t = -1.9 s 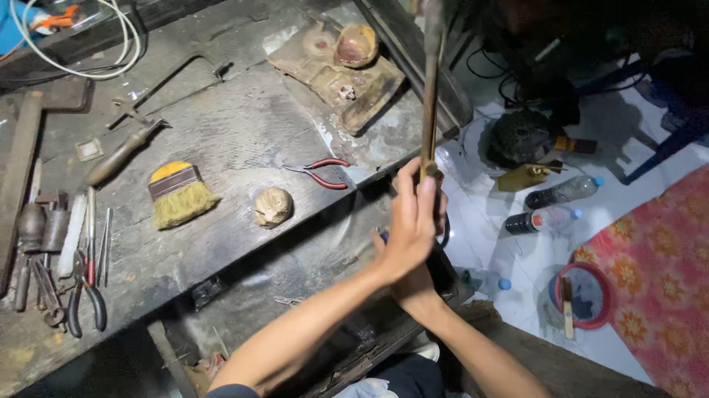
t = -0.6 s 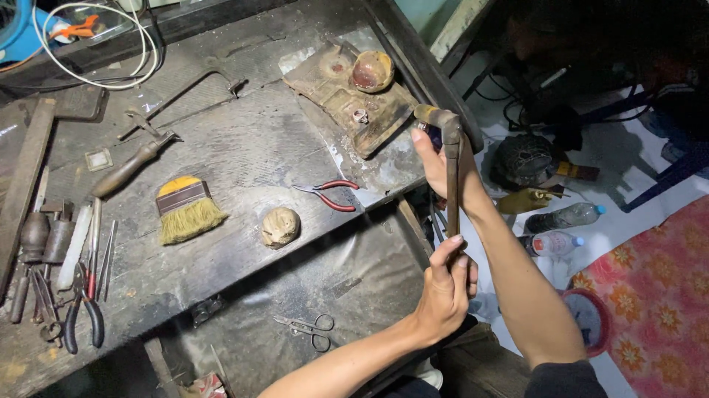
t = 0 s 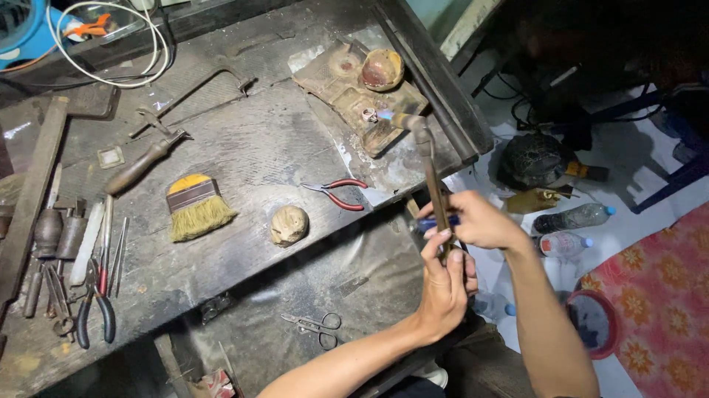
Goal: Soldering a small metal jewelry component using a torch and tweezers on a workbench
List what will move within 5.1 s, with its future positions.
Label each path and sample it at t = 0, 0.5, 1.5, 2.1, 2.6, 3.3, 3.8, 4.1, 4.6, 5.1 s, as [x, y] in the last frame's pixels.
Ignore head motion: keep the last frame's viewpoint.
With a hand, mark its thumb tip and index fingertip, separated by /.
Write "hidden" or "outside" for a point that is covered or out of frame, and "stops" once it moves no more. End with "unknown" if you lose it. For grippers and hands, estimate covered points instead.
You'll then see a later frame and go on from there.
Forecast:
brass gas torch: [436, 199] [424, 194] [430, 186] stops
blue lighter: [436, 222] [394, 242] stops
left hand: [459, 257]/[453, 238] [448, 247]/[438, 224] [364, 296]/[370, 260] [326, 290]/[370, 263] [329, 294]/[371, 270] [328, 294]/[331, 296] [318, 273]/[349, 246] stops
right hand: [428, 231]/[416, 219] [452, 215]/[436, 208] [443, 224]/[451, 211] [445, 224]/[450, 215] stops

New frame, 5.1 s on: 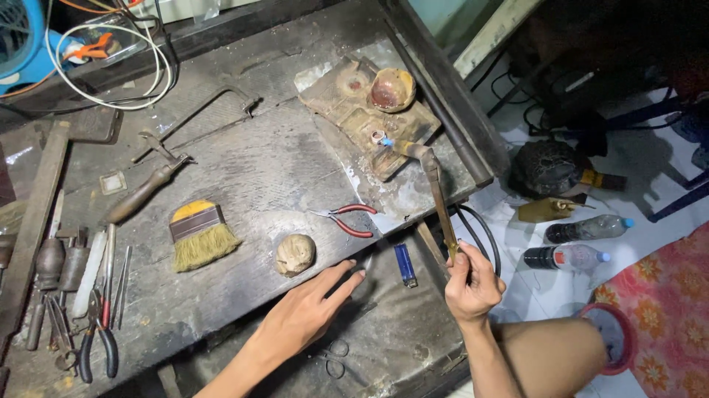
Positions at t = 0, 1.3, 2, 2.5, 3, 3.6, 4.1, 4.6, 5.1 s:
left hand: [325, 302]/[358, 273] [317, 304]/[357, 274] [324, 303]/[357, 280] [326, 303]/[358, 282] [333, 297]/[353, 285] stops

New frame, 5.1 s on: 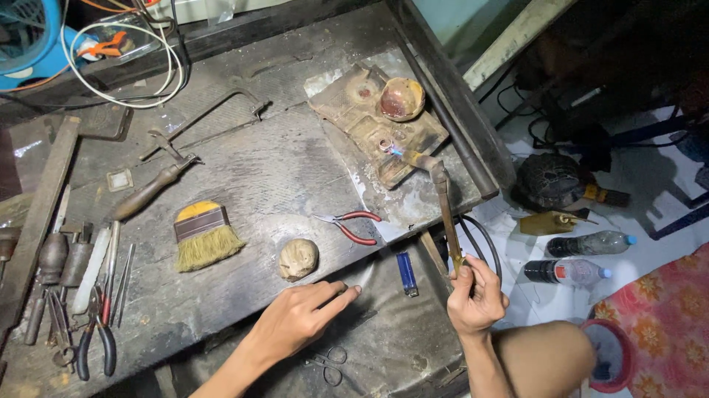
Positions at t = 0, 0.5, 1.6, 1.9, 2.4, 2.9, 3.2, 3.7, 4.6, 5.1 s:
left hand: [334, 299]/[353, 290] [333, 300]/[354, 291] [333, 300]/[353, 291] [348, 312]/[331, 317] [348, 318]/[328, 325] [343, 315]/[326, 326] stops

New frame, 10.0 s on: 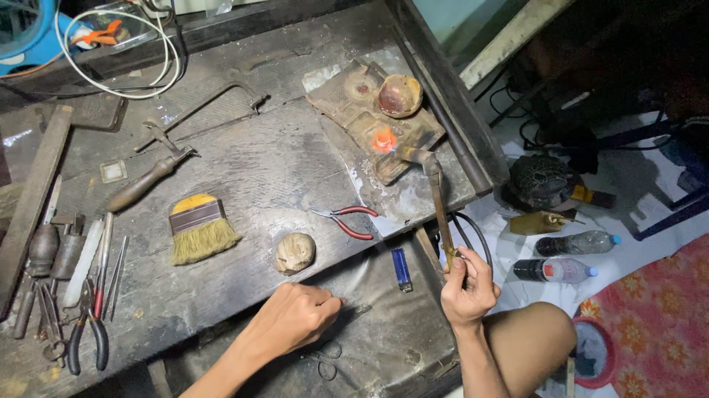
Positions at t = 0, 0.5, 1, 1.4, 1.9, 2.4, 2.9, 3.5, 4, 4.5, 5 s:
brass gas torch: [441, 213] [441, 215] [441, 213] [438, 213] [440, 213] [454, 79] [421, 60] [418, 67] stops
metal tweezers: [117, 277] [117, 277] [117, 277] [117, 277] [117, 277] [117, 277] [117, 277] [117, 277] [107, 315] [397, 130] [395, 128]
left hand: [331, 308]/[320, 316] [326, 308]/[317, 317] [334, 306]/[318, 316] [333, 307]/[318, 315] [332, 307]/[321, 314] [327, 309]/[320, 315] [331, 305]/[319, 316] [335, 317]/[325, 321] [341, 324]/[335, 323] [341, 332]/[330, 338] [341, 328]/[330, 334]
right hand: [459, 259]/[463, 250] [458, 257]/[460, 247] [457, 255]/[461, 245] [457, 255]/[460, 245] [461, 259]/[461, 249] [478, 116]/[493, 82] [442, 85]/[448, 64] [164, 292]/[143, 285] [125, 293]/[118, 292] [396, 134]/[406, 127] [416, 120]/[421, 131]

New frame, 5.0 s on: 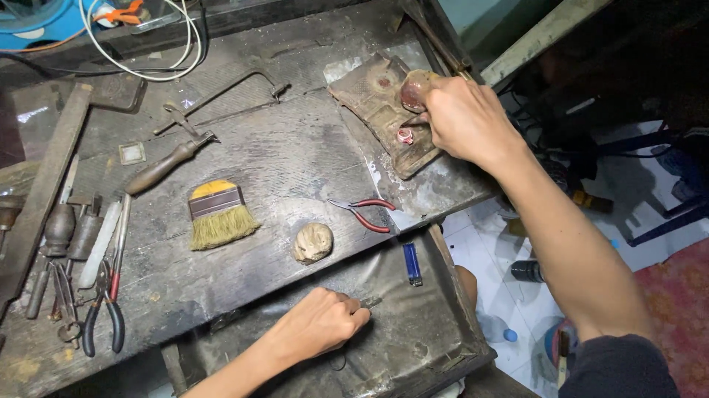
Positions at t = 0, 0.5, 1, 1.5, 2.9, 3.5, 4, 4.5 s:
metal tweezers: [417, 121] [430, 120] [427, 145] [435, 157] [433, 155] [424, 153] [399, 169] [347, 262]
small metal ring: [405, 136] [405, 136] [405, 136] [402, 135] [404, 133] [406, 134] [377, 147] [324, 222]
left hand: [355, 317]/[345, 323] [353, 317]/[345, 322] [352, 316]/[345, 321] [353, 317]/[346, 322] [351, 315]/[344, 320] [351, 315]/[343, 321] [369, 311]/[362, 307] [364, 356]/[342, 293]
right hand: [439, 113]/[444, 125] [432, 125]/[439, 115] [417, 146]/[423, 144] [427, 155]/[436, 158] [427, 152]/[444, 180] [418, 150]/[431, 175] [402, 178]/[401, 173] [353, 279]/[354, 266]

